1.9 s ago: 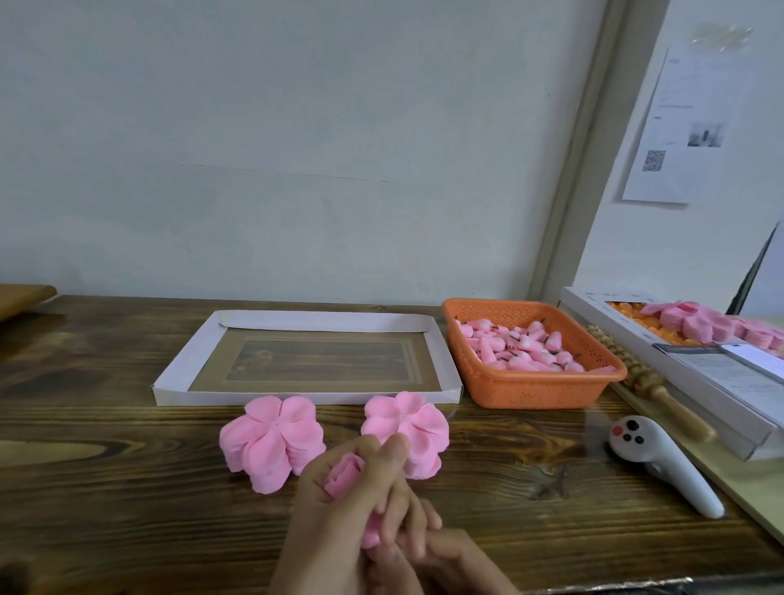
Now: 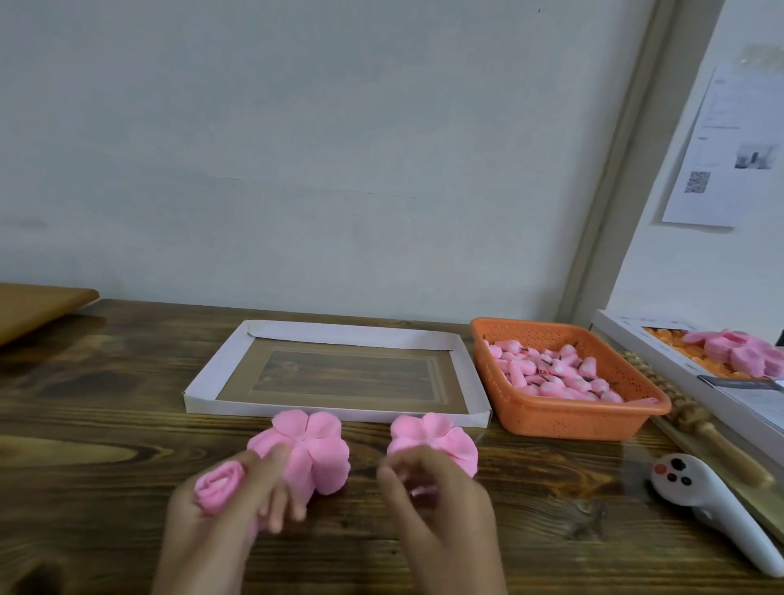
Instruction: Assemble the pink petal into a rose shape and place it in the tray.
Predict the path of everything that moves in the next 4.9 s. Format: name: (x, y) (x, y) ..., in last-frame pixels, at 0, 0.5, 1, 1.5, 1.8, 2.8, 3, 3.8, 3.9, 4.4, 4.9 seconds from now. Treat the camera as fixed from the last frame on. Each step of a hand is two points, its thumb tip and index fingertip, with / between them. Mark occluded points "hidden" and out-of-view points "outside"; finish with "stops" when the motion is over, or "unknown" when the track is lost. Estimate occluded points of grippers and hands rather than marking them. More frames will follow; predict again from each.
pink rose bud: hidden (221, 422) (220, 413) (217, 409) (237, 430) (266, 447) (272, 454) (297, 473) (303, 475) (321, 466) (316, 457)
pink five-lobed petal sheet: (300, 442) (305, 444) (306, 435) (302, 438) (304, 468) (320, 482) (326, 489) (335, 507) (337, 513) (344, 520) (346, 516)

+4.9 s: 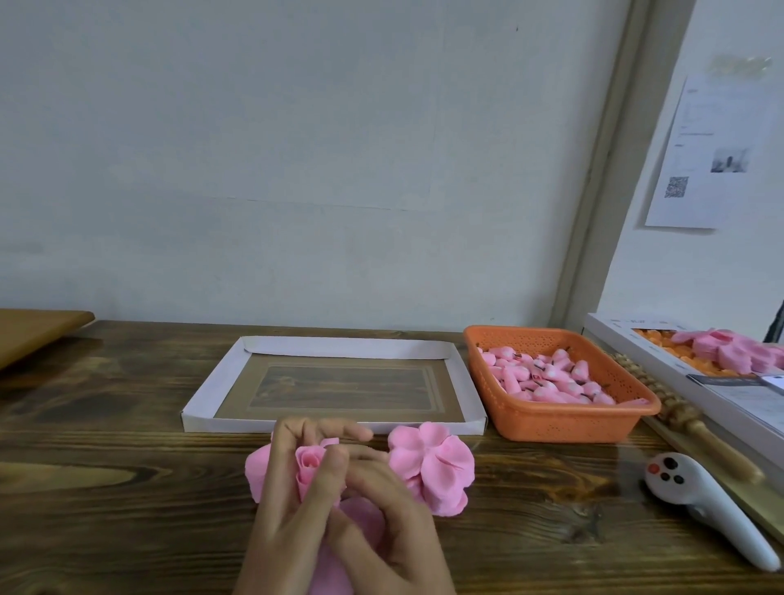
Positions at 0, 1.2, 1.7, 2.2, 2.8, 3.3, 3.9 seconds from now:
pink rose bud: (314, 470) (327, 473) (345, 487) (342, 487) (315, 478) (331, 484) (341, 479)
pink five-lobed petal sheet: (345, 528) (371, 508) (377, 510) (374, 531) (360, 517) (367, 518) (369, 515)
left hand: (340, 460)/(330, 463) (392, 467)/(398, 466) (427, 502)/(410, 453) (395, 497)/(380, 497) (372, 455)/(356, 484) (410, 492)/(386, 487) (408, 488)/(385, 482)
right hand: (311, 506)/(297, 459) (367, 513)/(389, 469) (380, 483)/(410, 473) (370, 482)/(378, 483) (367, 521)/(380, 511) (374, 482)/(369, 499) (372, 492)/(355, 498)

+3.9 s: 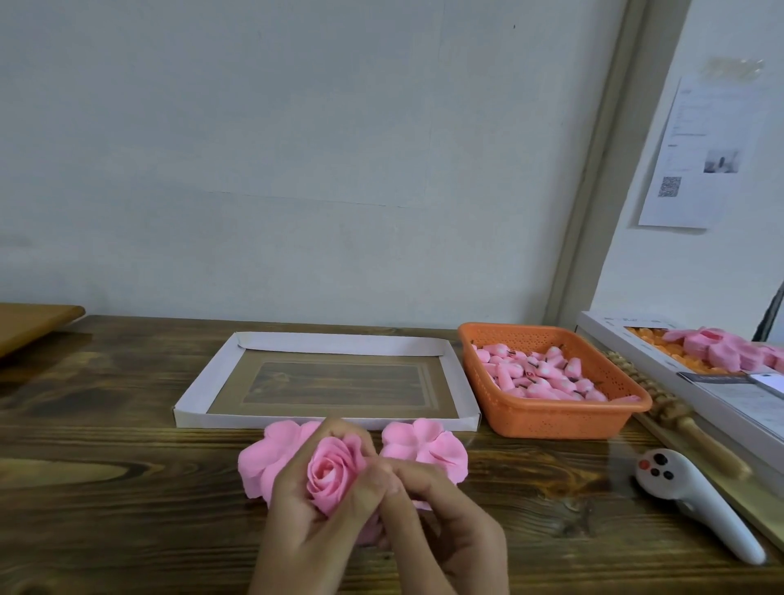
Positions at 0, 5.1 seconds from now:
pink rose bud: (333, 474) (337, 544)
pink five-lobed petal sheet: (361, 509) (347, 559)
left hand: (400, 482)/(378, 477) outside
right hand: (364, 486)/(347, 493) (348, 555)/(344, 534)

